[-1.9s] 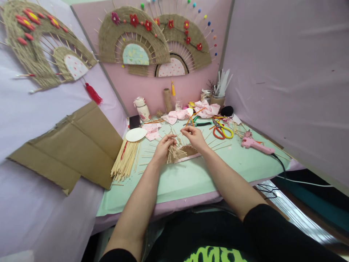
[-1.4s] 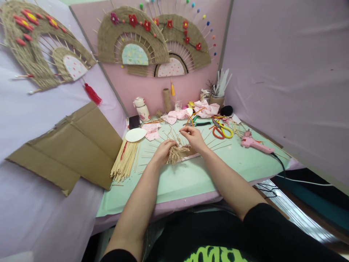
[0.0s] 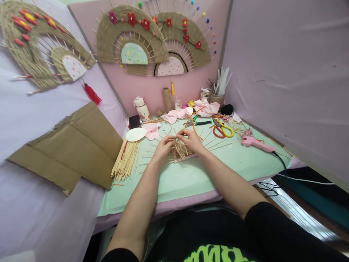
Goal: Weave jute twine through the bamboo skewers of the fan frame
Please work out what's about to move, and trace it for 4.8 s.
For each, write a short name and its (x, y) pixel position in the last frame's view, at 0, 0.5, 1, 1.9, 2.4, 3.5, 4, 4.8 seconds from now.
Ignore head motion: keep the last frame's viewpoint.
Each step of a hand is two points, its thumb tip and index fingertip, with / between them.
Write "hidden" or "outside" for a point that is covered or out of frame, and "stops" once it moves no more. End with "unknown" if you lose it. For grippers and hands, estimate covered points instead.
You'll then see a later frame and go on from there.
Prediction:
left hand: (176, 141)/(175, 138) (178, 141)/(175, 141) (176, 140)/(176, 141) (176, 138)/(175, 139) (175, 143)/(176, 142) (176, 140)/(176, 140) (174, 139)/(171, 136) (170, 137)/(168, 132)
right hand: (177, 135)/(178, 137) (176, 136)/(176, 137) (176, 136)/(174, 137) (178, 134)/(177, 135) (175, 139)/(174, 139) (178, 134)/(178, 135) (179, 133)/(178, 135) (185, 126)/(183, 126)

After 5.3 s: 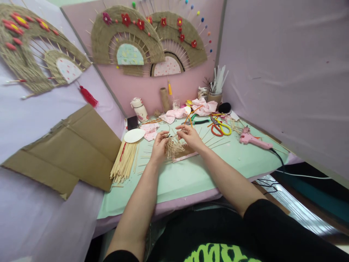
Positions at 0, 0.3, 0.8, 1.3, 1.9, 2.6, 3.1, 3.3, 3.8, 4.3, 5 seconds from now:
bundle of jute twine: (172, 148) (173, 151) (173, 152) (172, 152) (168, 150) (170, 150) (173, 152) (173, 151) (173, 154) (172, 155) (170, 159)
left hand: (169, 139)/(168, 132) (170, 141)/(170, 137) (174, 141)/(174, 140) (172, 142)/(177, 141) (168, 138)/(168, 134) (171, 139)/(170, 136) (173, 142)/(176, 140) (174, 141)/(174, 138) (175, 140)/(175, 142) (173, 138)/(172, 146) (175, 139)/(174, 139)
right hand: (177, 132)/(176, 130) (178, 129)/(177, 128) (177, 131)/(177, 134) (179, 129)/(177, 135) (178, 131)/(177, 136) (173, 141)/(173, 140) (177, 133)/(178, 137) (177, 133)/(177, 136) (179, 129)/(180, 131) (178, 132)/(177, 129) (177, 135)/(175, 130)

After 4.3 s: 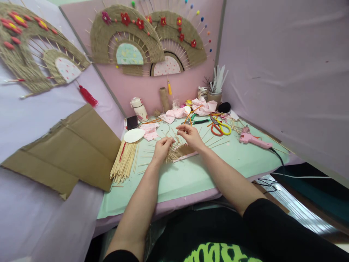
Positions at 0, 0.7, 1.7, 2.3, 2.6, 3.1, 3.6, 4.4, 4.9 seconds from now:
left hand: (172, 137)/(171, 146) (174, 139)/(174, 139) (170, 139)/(170, 142) (173, 140)/(174, 142) (172, 140)/(174, 142) (171, 140)/(173, 141) (170, 140)/(172, 143) (171, 137)/(170, 139) (172, 138)/(171, 140)
right hand: (178, 132)/(177, 129) (177, 134)/(175, 130) (174, 139)/(170, 134) (176, 130)/(182, 144) (174, 134)/(178, 141) (174, 137)/(176, 140) (172, 140)/(174, 142) (175, 131)/(176, 139) (174, 134)/(177, 140)

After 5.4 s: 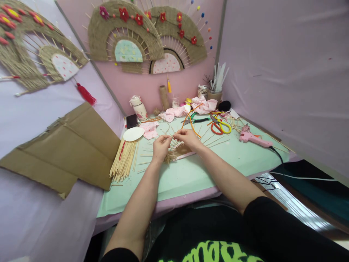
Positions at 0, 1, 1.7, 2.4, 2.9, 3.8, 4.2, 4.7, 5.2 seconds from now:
left hand: (172, 137)/(171, 139) (170, 136)/(170, 138) (170, 137)/(171, 140) (174, 140)/(177, 133) (172, 137)/(173, 131) (174, 138)/(174, 140) stops
right hand: (173, 135)/(175, 137) (172, 137)/(174, 140) (172, 136)/(175, 139) (176, 129)/(174, 139) (173, 134)/(174, 135) (195, 119)/(193, 121) (175, 132)/(175, 132) (176, 133)/(174, 131) (178, 135)/(173, 136)

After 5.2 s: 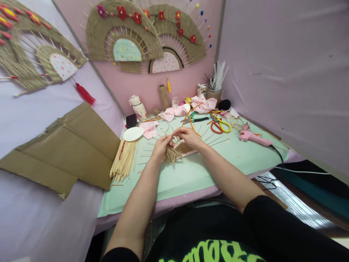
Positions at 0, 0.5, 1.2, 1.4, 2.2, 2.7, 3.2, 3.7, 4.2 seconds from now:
left hand: (173, 136)/(173, 138) (172, 136)/(171, 138) (166, 133)/(164, 136) (166, 133)/(166, 135) (173, 137)/(174, 139) (170, 135)/(172, 136) (176, 138)/(175, 137) (174, 136)/(175, 139) (169, 133)/(169, 135)
right hand: (178, 135)/(173, 135) (176, 133)/(174, 130) (171, 138)/(172, 138) (173, 136)/(174, 136) (176, 129)/(176, 129) (173, 134)/(175, 135) (174, 132)/(177, 136) stops

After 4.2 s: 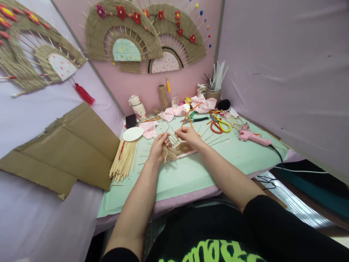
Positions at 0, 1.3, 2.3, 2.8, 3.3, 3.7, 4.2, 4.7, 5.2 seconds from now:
left hand: (168, 134)/(169, 135) (170, 135)/(170, 136) (167, 133)/(167, 134) (178, 140)/(176, 134) (166, 134)/(164, 134) (172, 138)/(170, 134) (171, 137)/(166, 133) (173, 138)/(169, 134) (174, 139)/(172, 139)

